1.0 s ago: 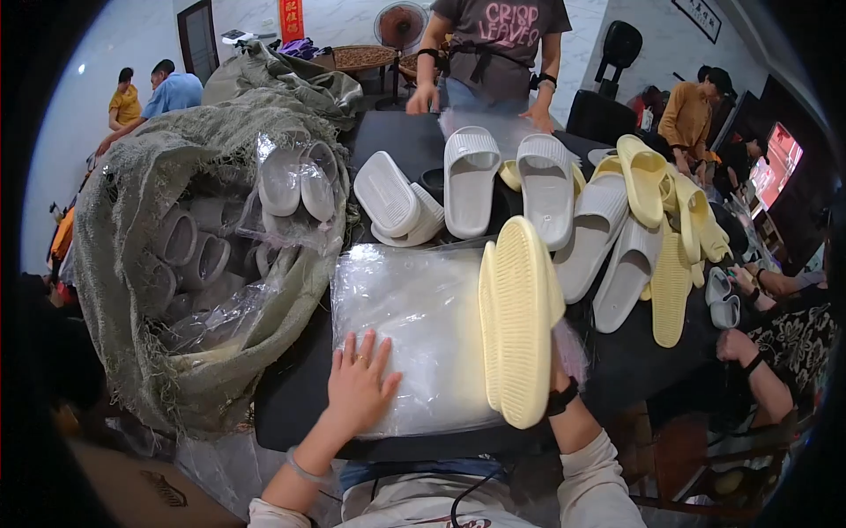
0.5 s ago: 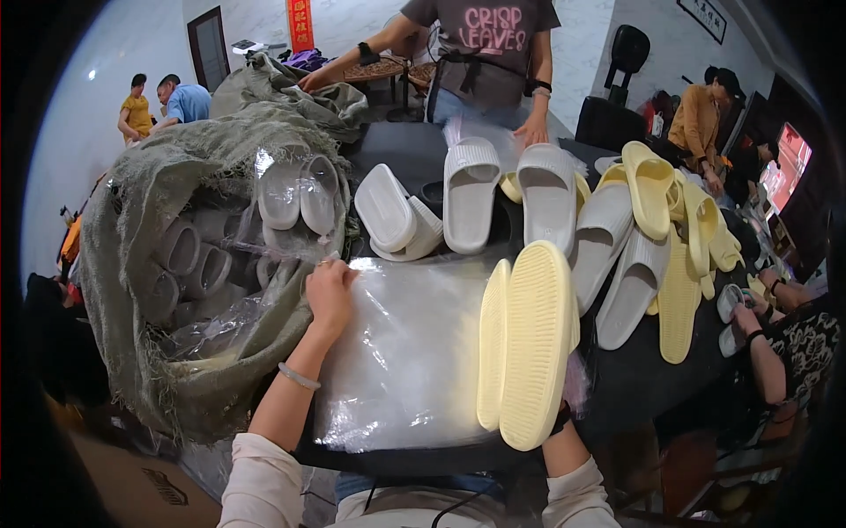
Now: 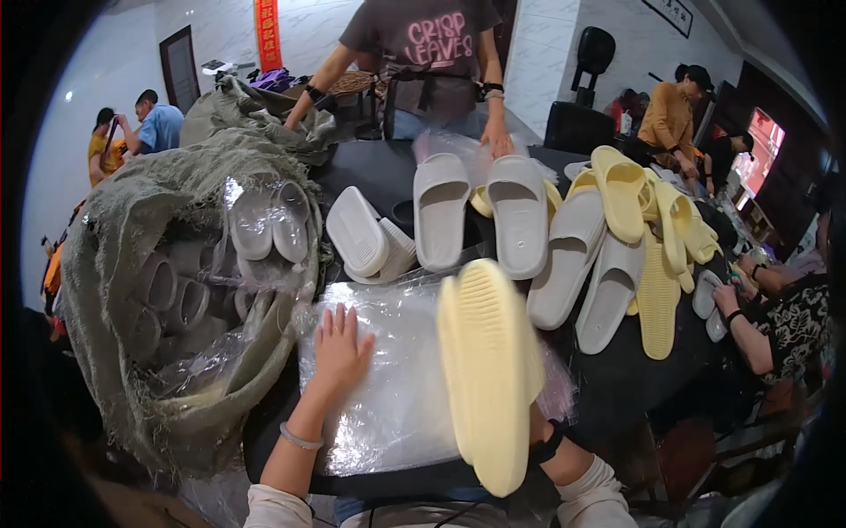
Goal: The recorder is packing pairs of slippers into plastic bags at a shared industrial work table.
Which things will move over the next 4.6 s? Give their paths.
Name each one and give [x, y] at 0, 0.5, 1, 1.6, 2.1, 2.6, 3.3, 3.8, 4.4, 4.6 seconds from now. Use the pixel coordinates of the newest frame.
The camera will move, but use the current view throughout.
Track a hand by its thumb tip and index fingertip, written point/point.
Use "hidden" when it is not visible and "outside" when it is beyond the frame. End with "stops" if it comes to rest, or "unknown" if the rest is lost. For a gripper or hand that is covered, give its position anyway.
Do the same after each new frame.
pair of yellow slippers: [489, 374] [549, 285] [516, 190] stops
pair of gray slippers: [270, 220] [270, 220] [270, 220] [270, 220] [270, 220] [270, 220] [290, 215] [327, 304] [336, 293] [356, 347]
clear plastic slipper bag: [267, 235] [267, 235] [267, 235] [267, 235] [267, 235] [267, 235] [289, 230] [353, 315] [360, 303] [378, 357]
left hand: [359, 332]/[341, 303] [380, 342]/[359, 311] [378, 341]/[358, 311] [377, 344]/[357, 313] [385, 341]/[364, 311] [282, 306]/[259, 286] [295, 313]/[277, 279] [379, 373]/[373, 331] [328, 351]/[327, 347] [404, 430]/[412, 408]
right hand: [512, 375]/[488, 357] [544, 283]/[544, 261] [449, 257]/[448, 249] [407, 351]/[405, 338] [416, 351]/[411, 339] [416, 354]/[408, 338] [401, 352]/[400, 342] [393, 363]/[399, 342] [411, 361]/[409, 339] [428, 347]/[427, 333]

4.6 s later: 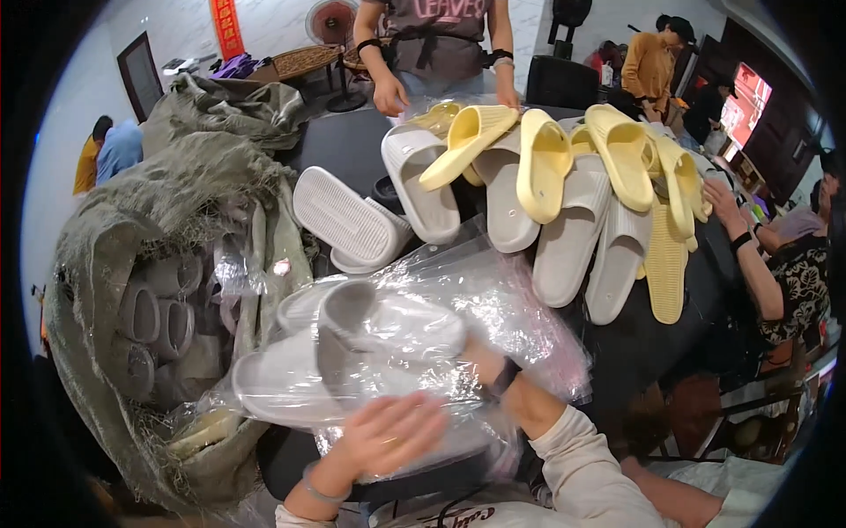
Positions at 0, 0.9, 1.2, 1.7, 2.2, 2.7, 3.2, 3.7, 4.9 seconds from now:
pair of gray slippers: [354, 354] [376, 351] [383, 352] [388, 363] [414, 340] [410, 342] [414, 342] [407, 349] [573, 300]
clear plastic slipper bag: [381, 362] [403, 358] [412, 358] [417, 362] [439, 340] [437, 343] [435, 346] [419, 350] [434, 336]
left hand: [422, 437]/[426, 415] [468, 481]/[485, 432] [307, 331]/[290, 316] [289, 325]/[286, 334] [320, 341]/[309, 313] [328, 324]/[315, 301] [334, 334]/[325, 305] [337, 336]/[326, 307] [308, 323]/[300, 335]
right hand: [431, 335]/[427, 319] [449, 282]/[425, 293] [467, 264]/[426, 281] [477, 266]/[439, 276] [533, 243]/[511, 238] [526, 299]/[517, 295] [492, 325]/[472, 324] [453, 331]/[439, 332] [612, 312]/[601, 287]

